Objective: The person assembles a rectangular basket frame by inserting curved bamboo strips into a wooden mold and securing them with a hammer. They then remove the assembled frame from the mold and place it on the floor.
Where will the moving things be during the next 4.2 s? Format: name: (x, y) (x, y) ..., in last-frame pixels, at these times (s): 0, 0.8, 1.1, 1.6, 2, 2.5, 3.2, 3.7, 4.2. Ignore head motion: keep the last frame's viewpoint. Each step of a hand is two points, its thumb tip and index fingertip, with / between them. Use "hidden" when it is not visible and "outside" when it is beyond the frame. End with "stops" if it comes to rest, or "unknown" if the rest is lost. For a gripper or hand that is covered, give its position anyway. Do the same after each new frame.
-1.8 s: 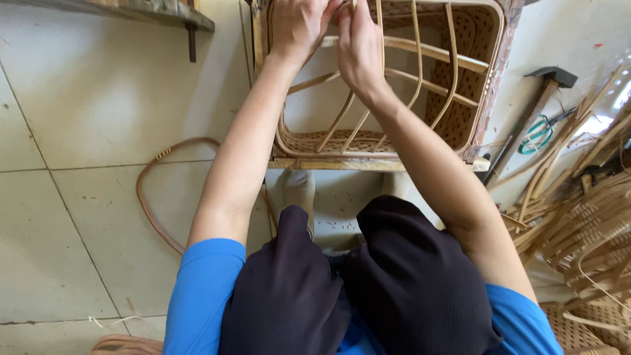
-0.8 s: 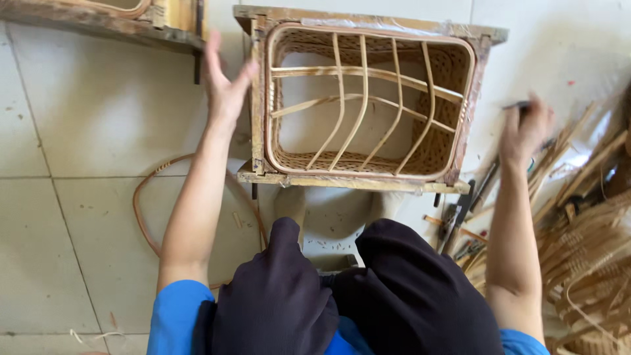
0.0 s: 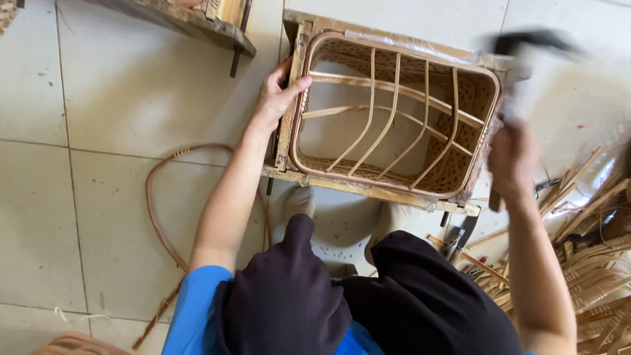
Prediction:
hammer with wooden handle: (513, 89) (350, 59) (403, 45) (461, 52) (532, 67) (509, 154) (438, 220) (370, 204) (313, 161)
left hand: (309, 80)/(302, 55) (311, 81)/(299, 58) (334, 51)/(335, 17) (354, 27)/(363, 30) (348, 28)/(361, 32) (353, 33)/(365, 33) (288, 155)/(279, 125) (276, 129)/(280, 121) (254, 122)/(276, 119)
right hand: (497, 133)/(499, 119) (385, 96)/(379, 61) (430, 101)/(432, 62) (463, 110)/(471, 74) (509, 124)/(528, 98) (487, 193)/(503, 174) (439, 239)/(444, 223) (400, 222)/(384, 201) (355, 189)/(339, 163)

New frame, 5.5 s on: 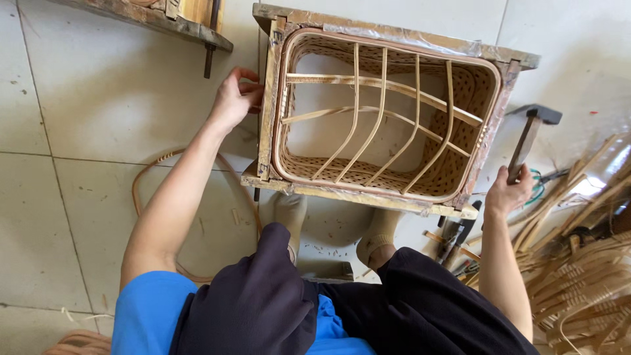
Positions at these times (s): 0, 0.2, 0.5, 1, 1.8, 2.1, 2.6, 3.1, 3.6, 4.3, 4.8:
wooden mold with woven basket: (385, 113) (385, 112) (387, 120) (413, 128) (374, 127) (379, 119) (388, 119) stops
hammer with wooden handle: (525, 146) (511, 142) (511, 142) (511, 142) (511, 142) (511, 142) (517, 138) outside (335, 101) (334, 64) (348, 114)
left hand: (260, 93)/(259, 85) (266, 101)/(269, 85) (273, 100)/(274, 75) (262, 97)/(262, 77) (265, 104)/(263, 90) (286, 117)/(257, 88) (295, 98)/(268, 76) (296, 99)/(269, 78) (298, 101)/(270, 81) (295, 102)/(272, 82) (292, 103)/(274, 85)
right hand: (503, 168)/(519, 166) (490, 154)/(498, 147) (485, 148)/(483, 147) (519, 158)/(522, 154) (481, 162)/(491, 147) (510, 156)/(524, 154) (498, 143)/(516, 141) outside (311, 82)/(317, 78) (317, 50)/(311, 65) (321, 89)/(320, 106)

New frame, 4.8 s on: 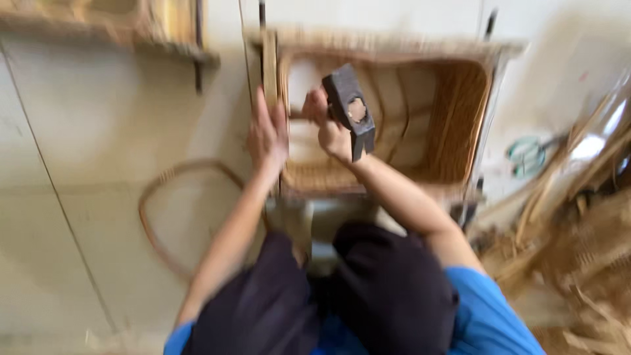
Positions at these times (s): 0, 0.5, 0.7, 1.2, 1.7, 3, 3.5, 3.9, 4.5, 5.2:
wooden mold with woven basket: (383, 116) (383, 116) (383, 116) (383, 116) (383, 116) (383, 116) (376, 110) (373, 119) (392, 96) (391, 101)
hammer with wooden handle: (340, 112) (316, 103) (338, 136) (383, 160) (509, 146) outside (530, 141) (531, 154) stops
left hand: (279, 101)/(258, 83) (276, 96)/(254, 81) (278, 92)/(255, 73) (279, 93)/(254, 77) (277, 93)/(254, 76) (245, 88)/(246, 74) (256, 104)/(257, 80) (264, 101)/(264, 77) (258, 91)/(259, 77) (285, 148)/(285, 135)
right hand: (309, 87)/(309, 104) (302, 99)/(301, 109) (307, 117)/(309, 134) (357, 137)/(362, 147) (459, 150)/(463, 167) (556, 115)/(569, 113) (507, 133)/(530, 127) (464, 125)/(467, 117) (522, 121)/(527, 112) (494, 137)/(502, 126)

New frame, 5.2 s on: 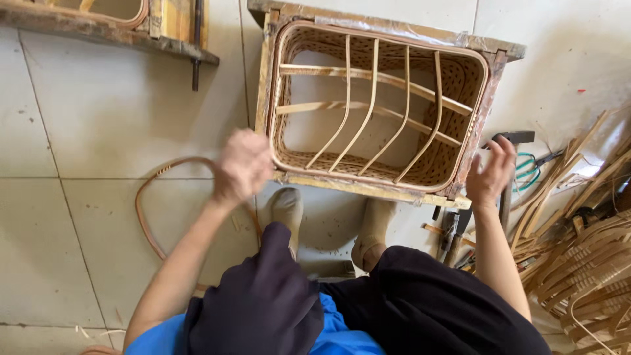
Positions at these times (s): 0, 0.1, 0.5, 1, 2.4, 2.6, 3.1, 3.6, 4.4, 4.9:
hammer with wooden handle: (510, 170) (510, 170) (510, 170) (510, 170) (485, 211) (479, 212) (454, 199) stops
yellowish wooden mold with woven basket: (108, 22) (108, 22) (108, 22) (108, 22) (108, 22) (108, 22) (108, 22) outside outside outside
left hand: (269, 158)/(269, 147) (281, 179)/(282, 161) (318, 191)/(329, 175) (370, 89)/(376, 55) (272, 176)/(256, 152) (272, 164)/(260, 150) (276, 157)/(262, 138) (180, 53)/(159, 52) (214, 62)/(187, 35) (237, 172)/(226, 152)
right hand: (484, 157)/(491, 147) (491, 168)/(499, 159) (471, 189)/(479, 182) (481, 187)/(496, 180) (466, 216)/(485, 212) (461, 218)/(482, 214) (482, 196)/(476, 186) (473, 208)/(473, 201) (481, 214)/(479, 208) (473, 204)/(471, 198)

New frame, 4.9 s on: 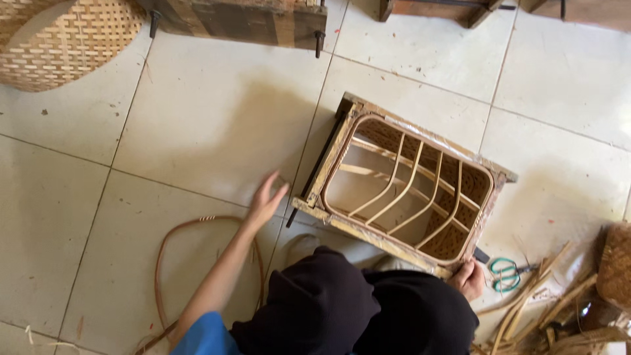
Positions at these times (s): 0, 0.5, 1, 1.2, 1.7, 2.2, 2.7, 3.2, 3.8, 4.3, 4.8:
wooden mold with woven basket: (406, 189) (407, 190) (271, 151) (240, 128) (228, 114) (228, 114) (245, 125) (228, 99) (216, 90) (202, 94) (202, 94)
left hand: (286, 186)/(278, 170) (322, 181)/(325, 147) (221, 156)/(203, 121) (276, 188)/(269, 165) (283, 205)/(273, 182) (306, 212)/(295, 189) (328, 203)/(334, 190) (302, 178)/(306, 163) (344, 145)/(352, 122) (412, 102)/(420, 81) (421, 86)/(413, 65)
right hand: (472, 260)/(470, 257) (448, 255)/(453, 266) (338, 226)/(333, 207) (334, 219)/(328, 206) (352, 253)/(349, 246) (342, 245)/(338, 238) (347, 250)/(344, 244) (356, 253)/(353, 247) (384, 250)/(382, 243) (465, 196)/(473, 182) (502, 136)/(507, 130)

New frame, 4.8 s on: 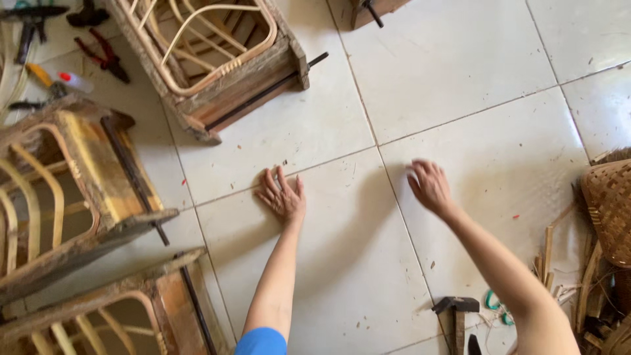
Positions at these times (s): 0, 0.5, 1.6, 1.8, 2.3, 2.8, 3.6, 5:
dark wooden mold with woven basket: (373, 10) (362, 9) (433, 130) (477, 225) outside outside outside outside
left hand: (299, 180)/(277, 168) (298, 183)/(274, 172) (335, 204)/(336, 190) (390, 257)/(404, 225) outside outside outside outside
right hand: (409, 177)/(409, 167) (363, 30)/(368, 25) (445, 232)/(444, 225) (433, 326)/(433, 314) outside outside outside outside

